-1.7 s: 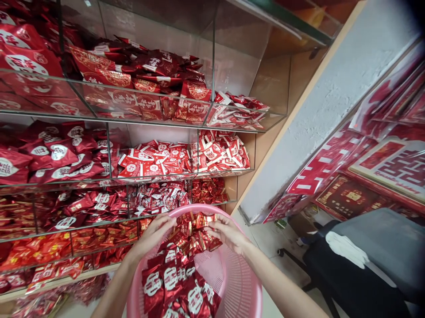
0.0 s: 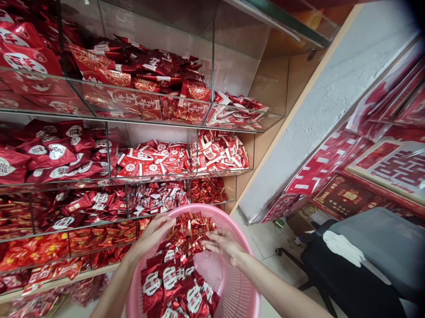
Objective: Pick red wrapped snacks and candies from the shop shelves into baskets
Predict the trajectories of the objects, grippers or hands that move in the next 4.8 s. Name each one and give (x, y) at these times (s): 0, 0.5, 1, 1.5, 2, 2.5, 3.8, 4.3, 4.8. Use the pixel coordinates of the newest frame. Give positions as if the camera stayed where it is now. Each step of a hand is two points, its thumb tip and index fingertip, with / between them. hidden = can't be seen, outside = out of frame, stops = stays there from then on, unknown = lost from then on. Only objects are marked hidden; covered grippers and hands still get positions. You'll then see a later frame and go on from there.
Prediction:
right hand: (208, 233)/(213, 235) (209, 238)/(211, 235) (208, 235)/(212, 236) (222, 189)/(224, 191) (222, 192)/(224, 187) unknown

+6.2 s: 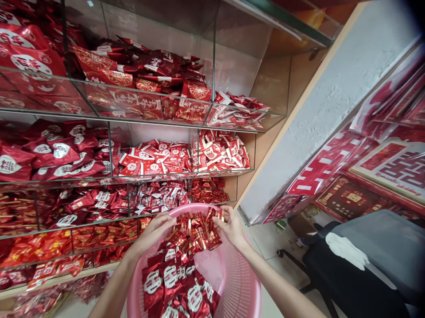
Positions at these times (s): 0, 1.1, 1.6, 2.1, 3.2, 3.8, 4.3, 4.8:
small red and gold candy: (217, 215) (210, 226) hidden hidden hidden hidden hidden hidden
small red and gold candy: hidden hidden hidden hidden (189, 217) (175, 227) (192, 210) (196, 208)
right hand: (214, 218)/(220, 210) (208, 222)/(212, 219) (220, 196)/(221, 195) (224, 191)/(225, 188) (200, 216)/(200, 208) (170, 237)/(177, 219) (191, 220)/(192, 212) (201, 206)/(202, 204)

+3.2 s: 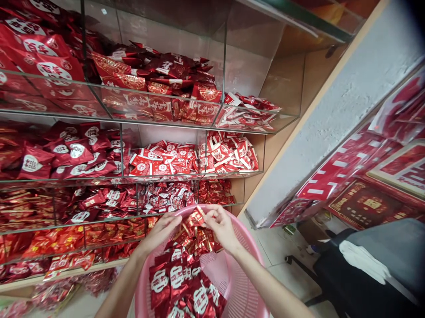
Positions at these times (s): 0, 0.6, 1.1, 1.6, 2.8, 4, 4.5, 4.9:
small red and gold candy: (197, 218) (183, 228) (200, 211) (203, 209) (199, 218) hidden hidden hidden
right hand: (207, 217)/(208, 209) (177, 237)/(184, 219) (199, 221)/(199, 213) (208, 207)/(209, 205) (201, 220)/(200, 214) (217, 206)/(225, 195) unknown

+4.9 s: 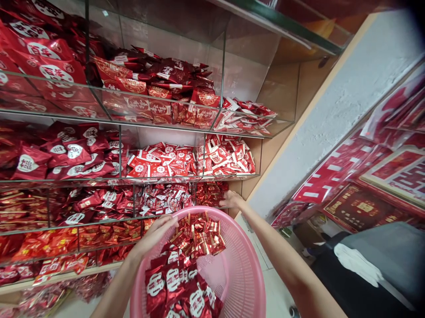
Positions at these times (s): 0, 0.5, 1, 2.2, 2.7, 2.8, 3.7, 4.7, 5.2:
pink plastic basket: (197, 276) (198, 278) (197, 278) (196, 277) (196, 279) (196, 278) (196, 278) (202, 286) (236, 269)
small red and gold candy: hidden (182, 237) (185, 240) (204, 233) (207, 234) (206, 233) (208, 231) hidden hidden
left hand: (176, 219)/(180, 227) (177, 223)/(177, 229) (177, 224)/(170, 233) (175, 218)/(179, 227) (175, 218)/(178, 228) (175, 218)/(178, 228) (175, 218)/(178, 227) (182, 227)/(184, 233) (196, 243)/(193, 239)

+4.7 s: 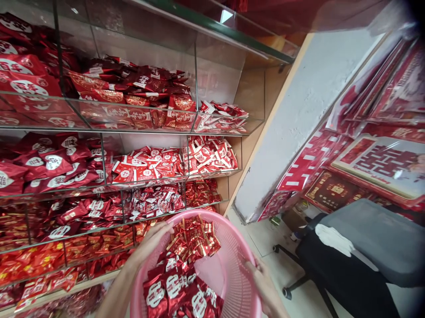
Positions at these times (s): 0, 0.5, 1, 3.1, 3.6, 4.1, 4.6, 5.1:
pink plastic basket: (195, 276) (225, 257) (223, 254) (215, 235) (211, 234) (211, 238) (211, 240) (211, 242)
left hand: (172, 226)/(175, 232) (186, 238)/(184, 236) (188, 244)/(183, 237) (214, 202)/(200, 205) stops
right hand: (244, 260)/(239, 246) (254, 225)/(244, 213) (245, 215)/(233, 206) unknown

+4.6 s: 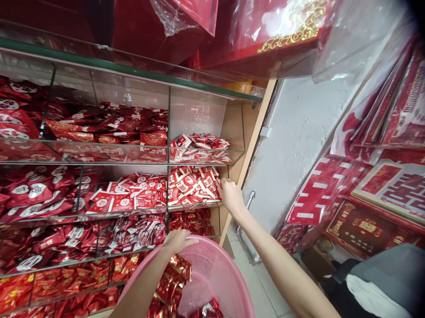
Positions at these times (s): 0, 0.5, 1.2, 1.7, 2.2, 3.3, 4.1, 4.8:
pink plastic basket: (189, 291) (189, 294) (188, 307) (186, 304) (188, 302) (189, 308) (188, 302) (188, 301)
red and white snack packet: (217, 186) (223, 184) (202, 264) (194, 284) (196, 282) (196, 286) stops
red and white snack packet: hidden hidden hidden hidden (215, 185) (197, 272) stops
right hand: (220, 184)/(222, 186) (225, 179)/(225, 184) (206, 264)/(205, 267) (197, 289)/(195, 288) (216, 184)/(213, 177) (203, 256)/(203, 263) (193, 224)/(192, 227) (180, 187)/(182, 180)

